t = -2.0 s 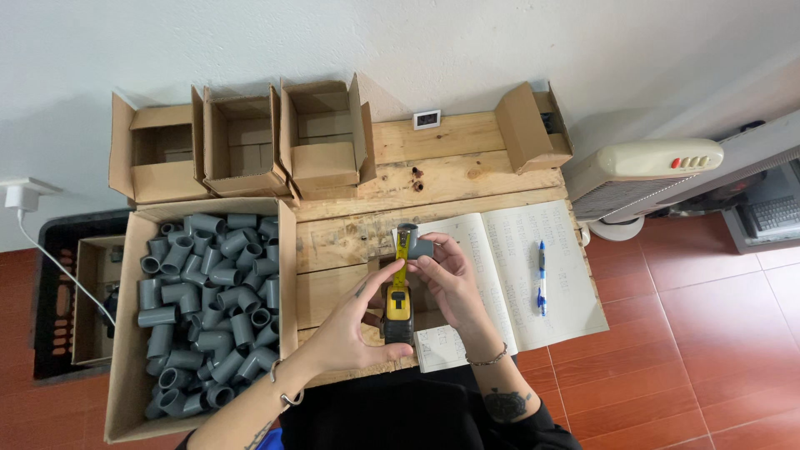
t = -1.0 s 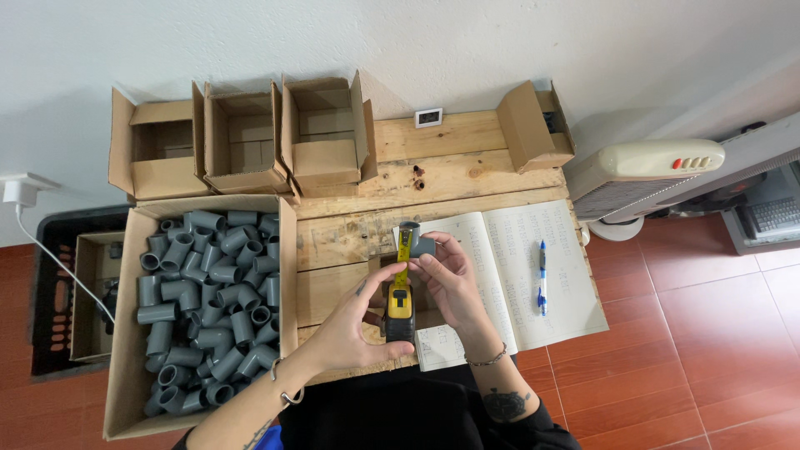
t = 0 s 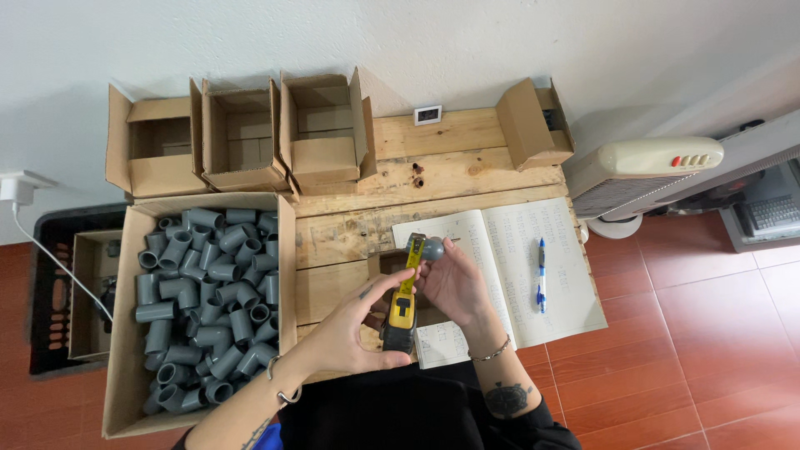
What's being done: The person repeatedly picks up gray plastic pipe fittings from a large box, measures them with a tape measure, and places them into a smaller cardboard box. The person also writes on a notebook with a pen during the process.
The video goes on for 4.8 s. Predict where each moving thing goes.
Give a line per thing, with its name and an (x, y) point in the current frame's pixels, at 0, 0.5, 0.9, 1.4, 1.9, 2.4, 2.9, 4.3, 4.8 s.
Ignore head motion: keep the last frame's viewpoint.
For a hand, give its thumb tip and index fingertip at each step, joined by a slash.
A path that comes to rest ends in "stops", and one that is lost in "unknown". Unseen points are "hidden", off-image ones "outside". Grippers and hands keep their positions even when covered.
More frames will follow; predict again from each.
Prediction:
yellow and black tape measure: (401, 318) (402, 323) (401, 323) (402, 323) (400, 314) (401, 317) (402, 319) (336, 286) (317, 275)
gray plastic elbow fitting: (431, 249) (437, 249) (436, 249) (437, 248) (414, 235) (412, 239) (412, 241) (435, 268) (409, 285)
left hand: (412, 361)/(414, 272) (411, 366)/(420, 278) (411, 366)/(420, 278) (411, 367)/(420, 278) (411, 353)/(411, 269) (413, 357)/(416, 272) (413, 357)/(416, 273) (341, 301)/(332, 275) (402, 309)/(400, 256)
right hand: (445, 241)/(429, 246) (448, 240)/(435, 245) (449, 239)/(434, 244) (448, 239)/(432, 244) (434, 245)/(421, 239) (432, 248)/(423, 245) (432, 249)/(422, 246) (461, 256)/(440, 253) (416, 277)/(408, 270)

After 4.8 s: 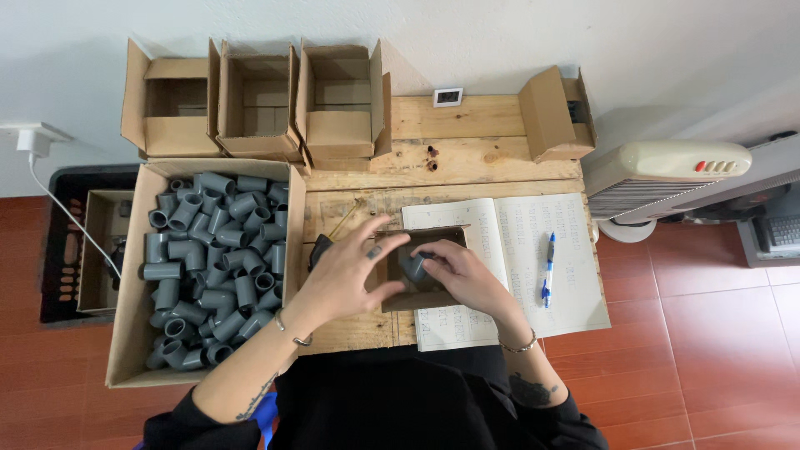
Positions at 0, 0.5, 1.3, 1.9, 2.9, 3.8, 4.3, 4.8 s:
gray plastic elbow fitting: (415, 265) (390, 281) stops
blue and white pen: (549, 269) (549, 269) (549, 269) (622, 282) (632, 286) (599, 282) (551, 267) (551, 267)
left hand: (406, 288)/(408, 235) (382, 308)/(382, 259) (399, 300)/(399, 240) (399, 282)/(402, 234) stops
right hand: (422, 258)/(414, 250) (388, 277)/(397, 282) (560, 255)/(568, 251) (603, 276)/(612, 260) (602, 263)/(599, 269) (580, 261)/(584, 255) (572, 262)/(559, 249) (548, 256)/(539, 249)

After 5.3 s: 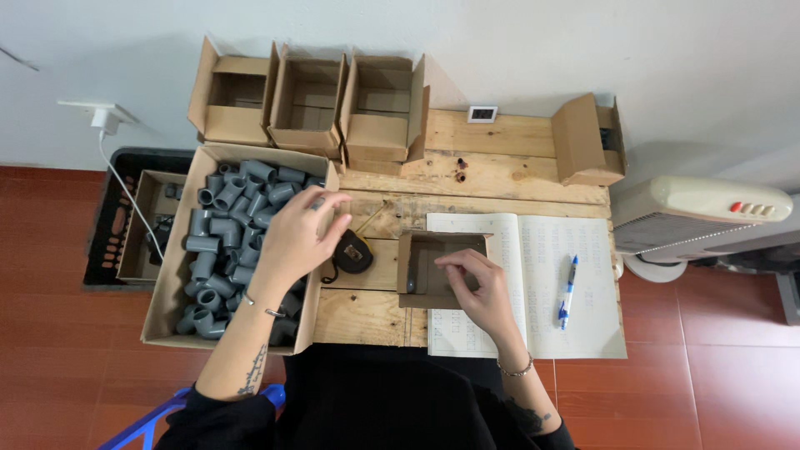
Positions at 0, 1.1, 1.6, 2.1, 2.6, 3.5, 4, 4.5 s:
yellow and black tape measure: (352, 254) hidden (367, 254) (376, 233) (407, 281) stops
gray plastic elbow fitting: hidden (397, 246) (445, 243) (452, 242) (456, 234) (453, 237) (452, 237) (454, 231)
left hand: (349, 218)/(350, 204) (391, 255)/(390, 244) (376, 270)/(370, 242) (394, 255)/(379, 209) (403, 327)/(425, 256) (403, 326)/(431, 267) (402, 327)/(429, 268) (403, 326)/(431, 260)
right hand: (447, 267)/(436, 266) (412, 269)/(416, 235) (455, 242)/(447, 225) (449, 244)/(454, 222) stops

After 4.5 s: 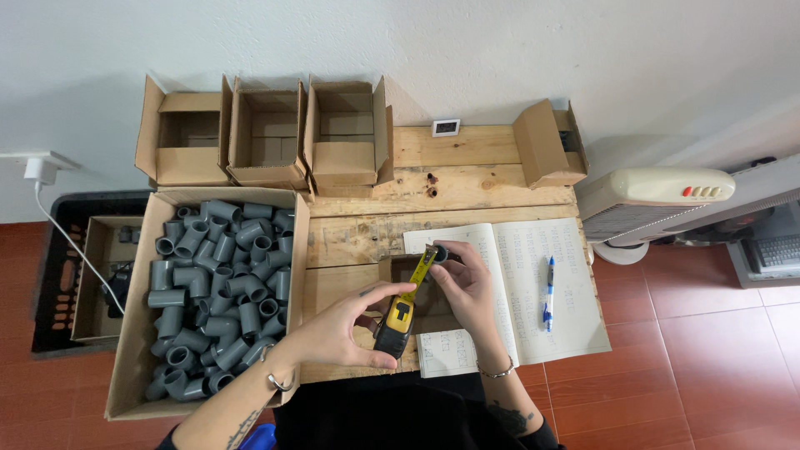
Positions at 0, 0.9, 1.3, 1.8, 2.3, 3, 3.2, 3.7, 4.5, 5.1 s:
gray plastic elbow fitting: (436, 255) (439, 251) (439, 251) (442, 251) (444, 255) (445, 255) (446, 255) (446, 255) (424, 268) (424, 269)
right hand: (433, 265)/(435, 245) (439, 262)/(436, 242) (440, 263)/(437, 242) (442, 260)/(440, 244) (452, 256)/(446, 247) (453, 257)/(448, 247) (453, 257)/(449, 248) (449, 257)/(450, 250) (440, 269)/(427, 259) (441, 267)/(429, 259)

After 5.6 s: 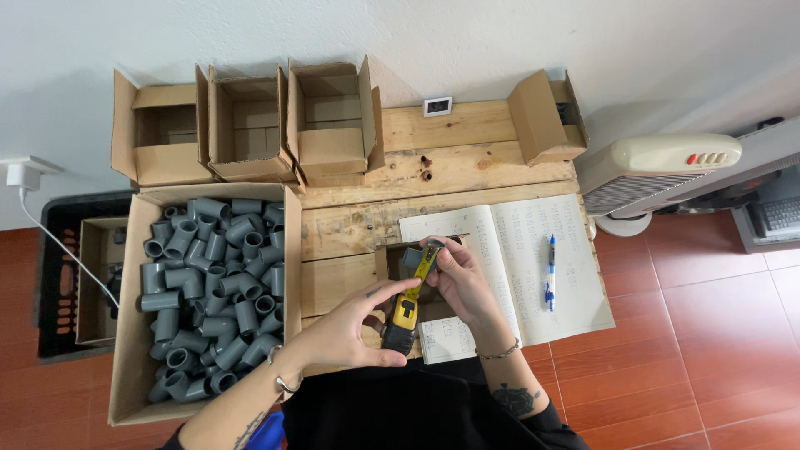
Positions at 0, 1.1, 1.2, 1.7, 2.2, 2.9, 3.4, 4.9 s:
gray plastic elbow fitting: (421, 255) (422, 243) (422, 243) (423, 243) (423, 243) (437, 254) (436, 254) (416, 238)
left hand: (407, 362)/(421, 284) (413, 349)/(408, 261) (413, 350)/(408, 262) (412, 350)/(409, 262) (412, 349)/(409, 263) (408, 373)/(424, 284) (412, 371)/(426, 282) (412, 361)/(417, 272)

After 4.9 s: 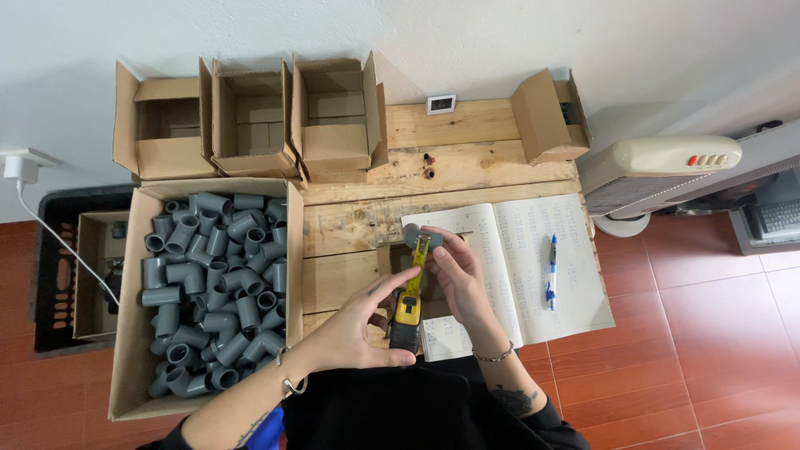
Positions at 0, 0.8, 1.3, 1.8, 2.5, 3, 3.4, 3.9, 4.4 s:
yellow and black tape measure: (406, 319) (407, 319) (407, 319) (356, 269) (353, 287) (333, 279) (333, 279) (333, 279) hidden
gray plastic elbow fitting: (419, 236) (419, 239) (419, 238) (449, 248) (441, 267) (422, 266) (402, 266) stops
left hand: (415, 359)/(421, 270) (415, 359)/(422, 271) (415, 359)/(422, 271) (370, 286)/(355, 242) (363, 291)/(350, 251) (402, 305)/(396, 258) (399, 308)/(396, 258) (399, 305)/(395, 250) (400, 303)/(400, 242)
right hand: (436, 250)/(425, 230) (435, 252)/(422, 233) (436, 253)/(424, 232) (474, 242)/(452, 236) (448, 270)/(438, 245) (418, 278)/(420, 256) (393, 270)/(411, 258) (400, 276)/(400, 261) (547, 264)/(546, 262)

